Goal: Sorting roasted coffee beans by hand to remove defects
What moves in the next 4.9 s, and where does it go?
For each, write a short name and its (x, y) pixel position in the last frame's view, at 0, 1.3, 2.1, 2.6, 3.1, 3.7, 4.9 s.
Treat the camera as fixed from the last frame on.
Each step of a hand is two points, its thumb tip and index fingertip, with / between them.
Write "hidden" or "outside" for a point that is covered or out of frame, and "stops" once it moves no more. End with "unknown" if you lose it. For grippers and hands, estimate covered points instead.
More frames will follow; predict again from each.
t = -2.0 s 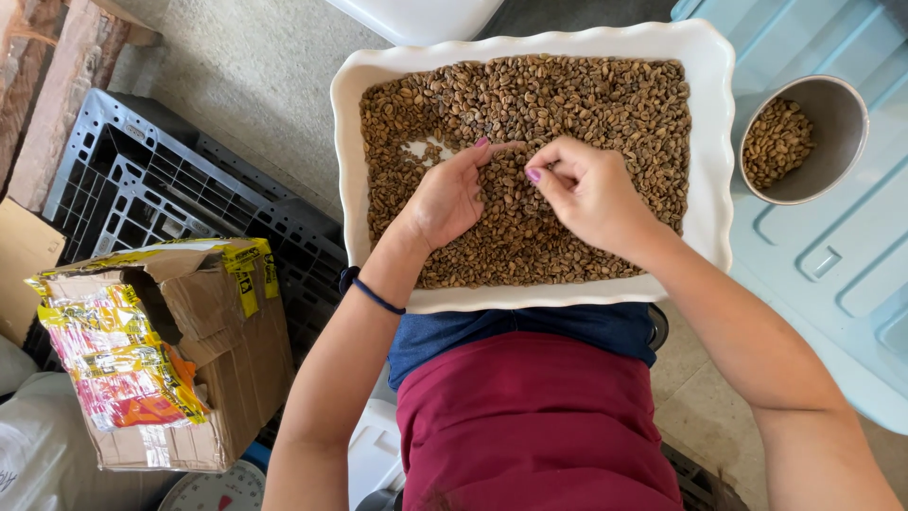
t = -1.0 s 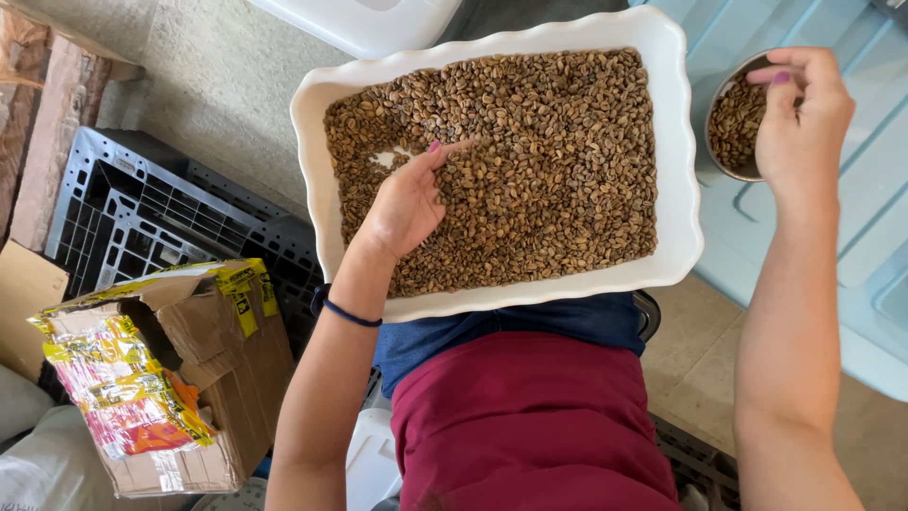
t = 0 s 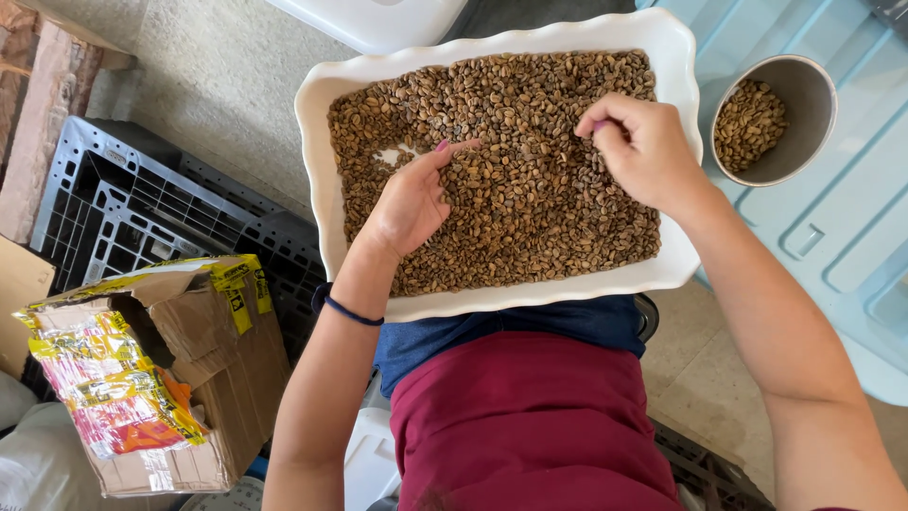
right hand: (606, 127)/(581, 136) (580, 183)/(563, 179) (547, 170)/(530, 192) (508, 183)/(497, 183) (518, 171)/(506, 184) (511, 181)/(487, 186) (543, 168)/(522, 175)

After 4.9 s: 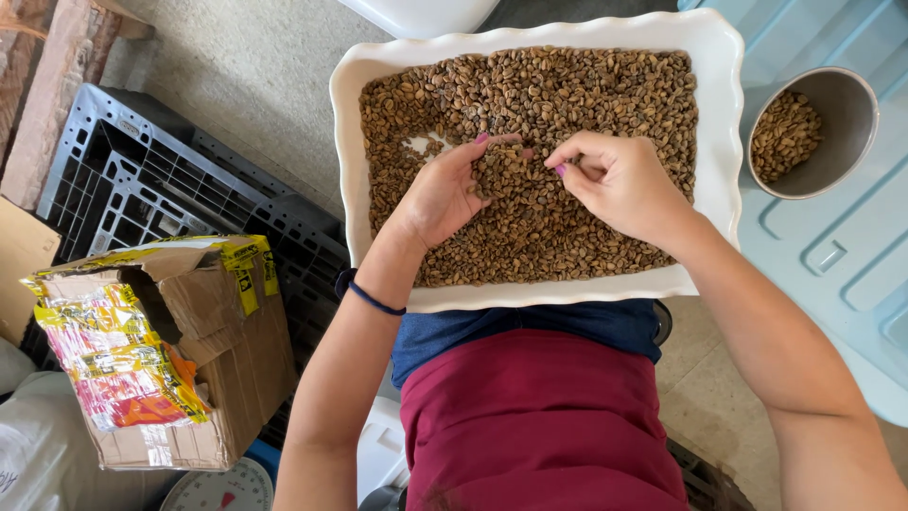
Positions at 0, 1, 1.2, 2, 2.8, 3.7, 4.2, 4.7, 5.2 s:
right hand: (576, 163)/(553, 170) (599, 175)/(581, 173) (585, 186)/(570, 172) (552, 162)/(540, 149) (564, 153)/(542, 168) (554, 225)/(543, 224) (553, 229)/(540, 221) (554, 214)/(543, 210) (554, 205)/(534, 218)

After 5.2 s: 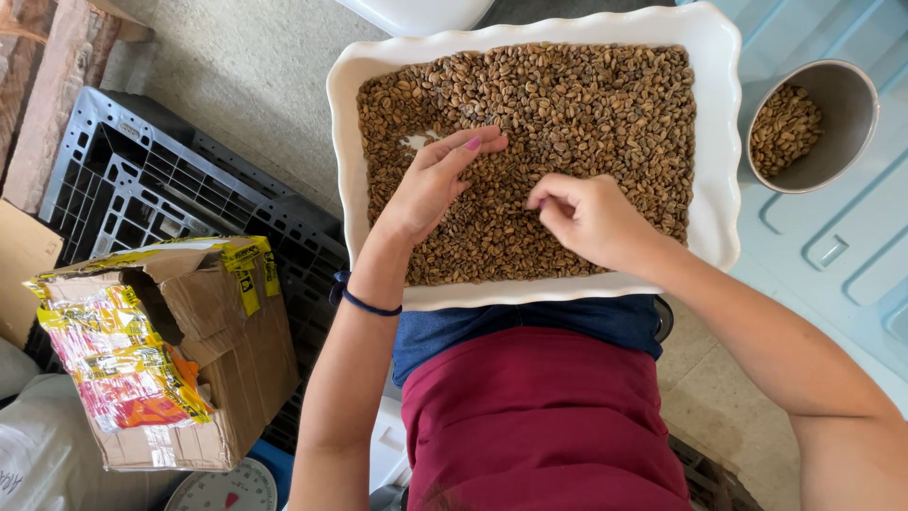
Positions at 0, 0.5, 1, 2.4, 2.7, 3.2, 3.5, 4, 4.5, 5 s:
left hand: (473, 143)/(495, 129) (475, 142)/(498, 131) (480, 145)/(500, 135) (440, 163)/(453, 142) (471, 195)/(473, 166) (472, 173)/(490, 155) stops
right hand: (555, 203)/(535, 217) (527, 211)/(514, 205) (571, 193)/(562, 206) (577, 179)/(563, 165) (603, 160)/(594, 146) (580, 178)/(566, 171) (559, 187)/(552, 181) (571, 174)/(547, 187) (587, 181)/(570, 189) (597, 184)/(574, 205)

